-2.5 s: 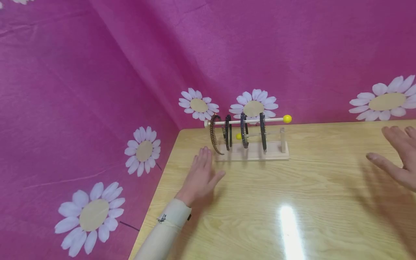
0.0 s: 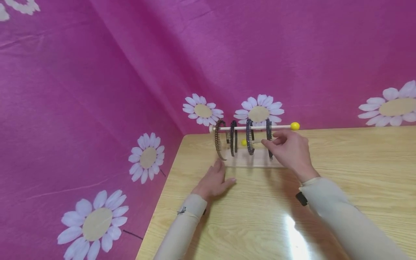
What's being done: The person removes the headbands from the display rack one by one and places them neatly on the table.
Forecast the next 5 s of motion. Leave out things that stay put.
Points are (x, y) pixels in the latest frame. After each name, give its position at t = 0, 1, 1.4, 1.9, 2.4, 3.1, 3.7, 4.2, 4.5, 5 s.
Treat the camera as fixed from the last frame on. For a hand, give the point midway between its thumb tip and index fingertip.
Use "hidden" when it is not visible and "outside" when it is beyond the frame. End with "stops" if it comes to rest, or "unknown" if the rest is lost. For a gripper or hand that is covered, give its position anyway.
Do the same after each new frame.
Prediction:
small black toothed headband: (269, 129) (272, 124) (273, 114) (273, 102) (278, 89) (281, 82) (276, 97) (270, 120) (267, 135) (261, 154)
right hand: (268, 137) (272, 135) (274, 130) (277, 122) (282, 113) (289, 110) (291, 122) (288, 138) (284, 151) (277, 167)

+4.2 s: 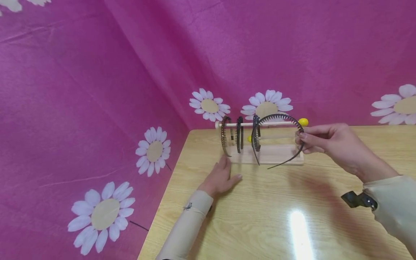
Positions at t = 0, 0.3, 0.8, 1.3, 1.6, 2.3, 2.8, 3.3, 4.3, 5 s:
small black toothed headband: (278, 116) (274, 131) (268, 151) (263, 159) (262, 161) (262, 165) stops
right hand: (296, 135) (291, 149) (283, 164) (278, 170) (276, 172) (275, 175) (276, 175) (277, 176) (273, 159) (260, 148)

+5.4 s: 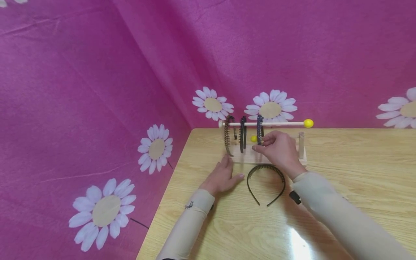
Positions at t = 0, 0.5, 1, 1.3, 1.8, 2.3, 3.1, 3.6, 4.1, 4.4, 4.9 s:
dark decorated toothed headband: (259, 126) (260, 126) (263, 122) (265, 117) (266, 109) (268, 102) (271, 89) (276, 86) (285, 93) (288, 102) (294, 118)
right hand: (258, 143) (260, 143) (264, 139) (266, 136) (267, 132) (269, 126) (274, 117) (282, 115) (297, 120) (303, 126) (312, 136)

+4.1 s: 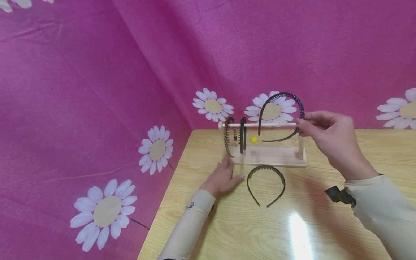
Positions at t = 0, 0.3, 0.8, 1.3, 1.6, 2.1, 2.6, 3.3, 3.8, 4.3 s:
dark decorated toothed headband: (284, 95) (289, 102) (294, 119) (301, 137) (303, 145) (305, 158) (309, 164) (309, 168) stops
right hand: (296, 121) (302, 126) (311, 137) (321, 152) (322, 159) (320, 171) (324, 174) (324, 178) (325, 181) (326, 181)

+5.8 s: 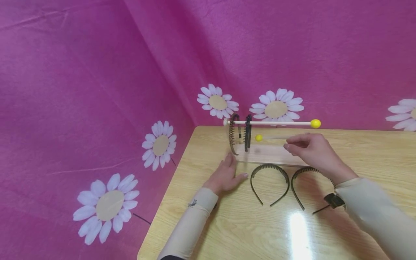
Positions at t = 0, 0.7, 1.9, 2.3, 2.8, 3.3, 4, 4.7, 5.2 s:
large black toothed headband: (248, 126) (248, 126) (248, 125) (249, 119) (251, 109) (254, 100) (259, 88) (278, 76) (285, 83)
right hand: (284, 142) (259, 138) (248, 137) (250, 134) (252, 130) (255, 125) (261, 117) (280, 110) (292, 114)

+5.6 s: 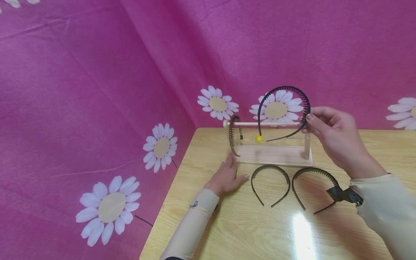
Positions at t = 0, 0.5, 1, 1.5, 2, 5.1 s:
large black toothed headband: (288, 88) (292, 95) (299, 104) (308, 115) (319, 126) hidden
right hand: (301, 118) (310, 122) (317, 131) (328, 141) (340, 150) unknown

